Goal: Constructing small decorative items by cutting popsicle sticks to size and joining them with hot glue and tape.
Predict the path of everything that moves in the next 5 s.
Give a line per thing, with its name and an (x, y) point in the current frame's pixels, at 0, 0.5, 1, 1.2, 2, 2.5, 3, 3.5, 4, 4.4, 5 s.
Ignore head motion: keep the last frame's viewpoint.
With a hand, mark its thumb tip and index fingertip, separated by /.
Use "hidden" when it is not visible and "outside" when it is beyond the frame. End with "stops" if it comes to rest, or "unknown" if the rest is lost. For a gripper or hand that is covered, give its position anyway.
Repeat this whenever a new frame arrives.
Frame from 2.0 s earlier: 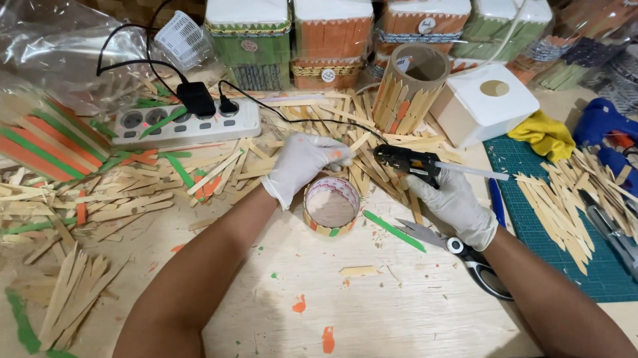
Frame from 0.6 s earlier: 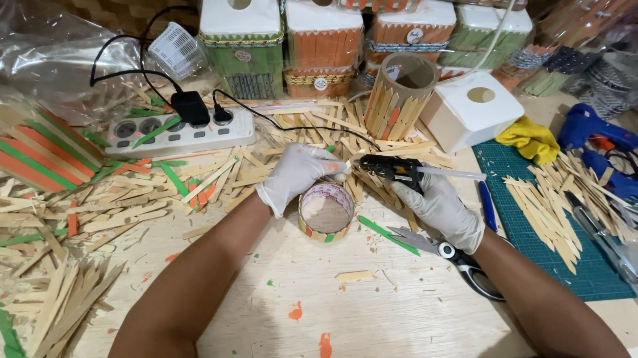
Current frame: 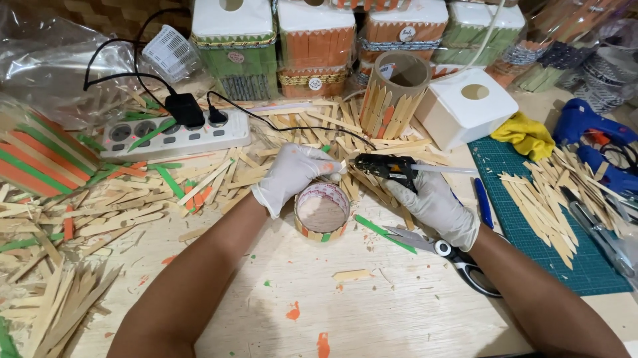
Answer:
black hot glue gun: (387, 166) (381, 171) (399, 155) (395, 164) stops
tape roll covered with sticks: (322, 212) (322, 212) (322, 212) (322, 212) (326, 214) (328, 215) (342, 209) (343, 213) stops
short plain popsicle stick: (345, 164) (340, 165) (339, 145) (341, 133) (422, 211) (427, 178) (375, 202) (358, 213) (350, 213) stops
left hand: (344, 171)/(341, 166) (340, 172)/(338, 166) (336, 156)/(332, 152) (335, 149)/(335, 146) (426, 237)/(419, 242) (340, 258)/(330, 233) (366, 243)/(354, 222) (370, 245)/(361, 227) stops
right hand: (379, 183)/(380, 174) (384, 188)/(390, 176) (404, 180)/(408, 146) (411, 184)/(411, 141) (402, 232)/(409, 226) (418, 190)/(419, 183) (379, 215)/(385, 206) (368, 221)/(377, 220) (361, 231)/(364, 222) (365, 232)/(362, 227) (371, 228)/(361, 226)

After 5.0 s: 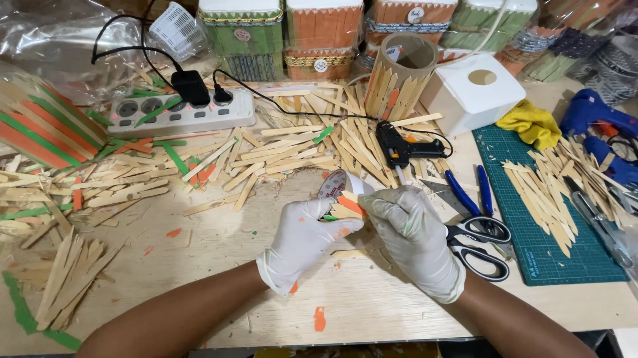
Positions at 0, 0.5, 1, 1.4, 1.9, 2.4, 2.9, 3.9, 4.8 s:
tape roll covered with sticks: (342, 194) (342, 196) (346, 197) (342, 203) (340, 206) (339, 207) (340, 206) (324, 180) (312, 224)
short plain popsicle stick: (351, 197) (351, 198) (356, 201) (354, 205) (352, 207) (351, 208) (351, 207) (337, 191) hidden
short plain popsicle stick: (349, 255) (349, 255) (349, 255) (349, 255) (349, 255) (349, 255) (349, 255) (349, 255) (386, 181)
left hand: (371, 228)/(362, 208) (367, 230)/(358, 211) (358, 229)/(355, 208) (357, 235)/(353, 217) (355, 237)/(352, 218) (352, 238)/(349, 217) (351, 239)/(350, 215) (340, 213)/(337, 188) (364, 180)/(360, 179)
right hand: (372, 208)/(362, 205) (371, 210)/(362, 206) (378, 206)/(374, 200) (371, 209)/(370, 201) (360, 223)/(360, 209) (363, 231)/(362, 212) (361, 230)/(359, 214) (377, 219)/(382, 217) (395, 184)/(397, 177)

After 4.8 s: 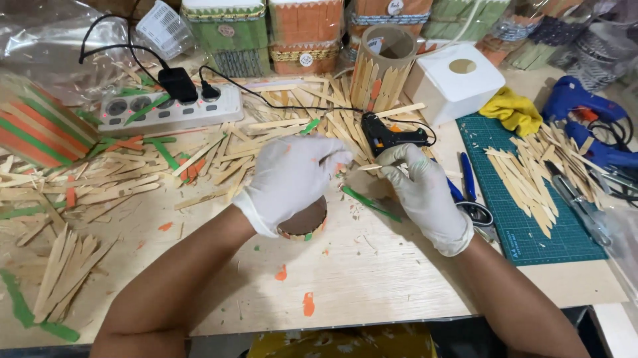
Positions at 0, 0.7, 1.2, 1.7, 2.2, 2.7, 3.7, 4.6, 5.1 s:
black hot glue gun: (383, 135) (383, 135) (390, 127) (369, 140) (375, 141) (371, 143) (369, 145) (369, 135) (370, 138)
short plain popsicle stick: (372, 167) (309, 132) (328, 125) (324, 132) (326, 138) (325, 139) (324, 140) (321, 122) (353, 154)
left hand: (346, 163)/(343, 162) (309, 134)/(313, 131) (315, 136)/(313, 128) (322, 141)/(318, 134) (322, 147)/(318, 143) (324, 147)/(320, 144) (323, 146)/(318, 143) (315, 133)/(312, 133) (335, 163)/(333, 165)
right hand: (379, 169)/(380, 162) (406, 146)/(407, 113) (407, 146)/(393, 115) (371, 154)/(370, 145) (379, 158)/(380, 164) (377, 158)/(375, 160) (377, 161)/(377, 156) (375, 159)/(383, 135) (367, 160)/(371, 147)

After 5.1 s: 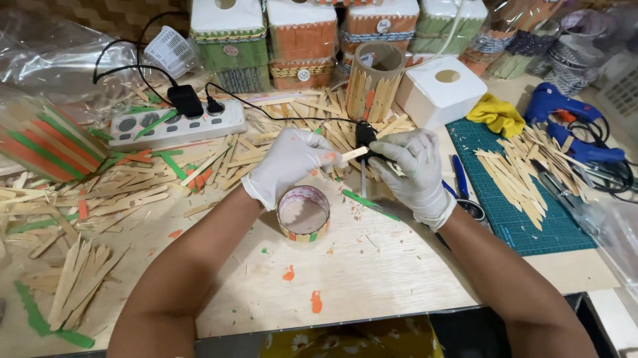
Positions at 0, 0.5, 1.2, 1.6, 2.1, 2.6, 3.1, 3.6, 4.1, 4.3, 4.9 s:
tape roll covered with sticks: (303, 213) (303, 213) (321, 187) (319, 187) (321, 192) (321, 193) (321, 192) stops
short plain popsicle stick: (355, 153) (373, 146) (361, 157) (347, 173) (334, 192) (330, 196) (328, 195) (329, 193) (328, 194) stops
left hand: (338, 162)/(337, 164) (333, 202)/(335, 174) (344, 213)/(339, 201) (341, 211)/(331, 201) (342, 213)/(331, 205) (342, 215)/(334, 204) (346, 214)/(340, 198) (340, 215)/(336, 199) (340, 216)/(335, 202) (343, 214)/(337, 200) (342, 204)/(336, 198)
right hand: (368, 159)/(371, 147) (386, 147)/(390, 148) (369, 166)/(370, 165) (350, 183)/(355, 178) (342, 195)/(345, 189) (343, 199)/(347, 194) (341, 200)/(345, 190) (343, 196)/(346, 187) (342, 195)/(347, 188) (341, 195)/(346, 189) (337, 198)/(345, 190)

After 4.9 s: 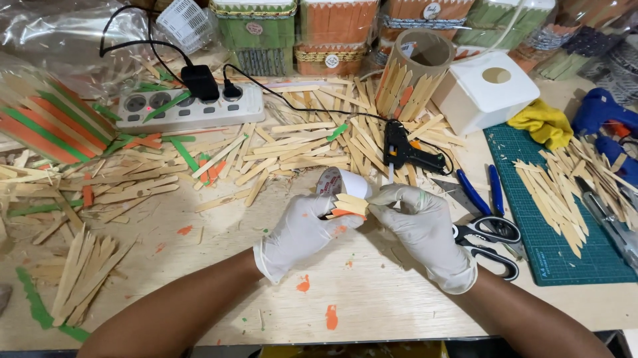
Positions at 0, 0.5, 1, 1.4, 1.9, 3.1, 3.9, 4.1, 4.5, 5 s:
tape roll covered with sticks: (343, 193) (340, 196) (343, 198) (345, 198) (345, 199) (347, 196) (347, 193) (346, 188) (335, 188) (319, 190)
short plain popsicle stick: (352, 200) (348, 200) (351, 204) (351, 207) (350, 210) (352, 214) (352, 204) (353, 204) (344, 193) hidden
left hand: (369, 219)/(361, 211) (345, 210)/(339, 216) (344, 213)/(338, 218) (358, 212)/(349, 216) (361, 215)/(347, 219) (367, 231)/(360, 217) (362, 226)/(353, 212) (365, 225)/(346, 207) (342, 203)/(331, 201) (337, 219)/(334, 219)
right hand: (362, 211)/(372, 203) (373, 197)/(372, 194) (363, 223)/(375, 225) (362, 210)/(389, 214) (360, 214)/(392, 212) (358, 218)/(393, 215) (366, 211)/(398, 210) (368, 211)/(400, 211) (370, 201)/(397, 206) (406, 172)/(424, 186)

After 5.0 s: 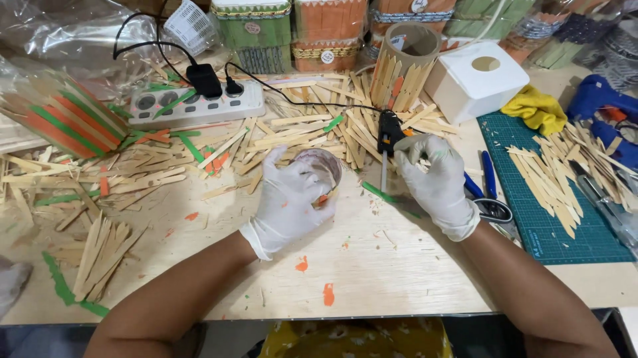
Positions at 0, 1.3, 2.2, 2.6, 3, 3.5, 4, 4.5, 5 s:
green popsicle stick: (387, 197) (387, 197) (387, 197) (387, 197) (387, 197) (387, 197) (393, 194) (401, 191) (373, 173)
left hand: (332, 197)/(328, 196) (258, 152)/(263, 123) (275, 153)/(266, 122) (273, 148)/(268, 121) (278, 149)/(275, 120) (273, 150)/(269, 123) (271, 151)/(268, 126) (273, 153)/(270, 130) (276, 152)/(279, 132)
right hand: (397, 152)/(413, 164) (454, 150)/(457, 149) (438, 158)/(445, 159) (416, 166)/(421, 163) (415, 162)/(422, 159) (376, 185)/(378, 177) (360, 198)/(366, 189) (388, 159)/(394, 135) (400, 154)/(407, 144)

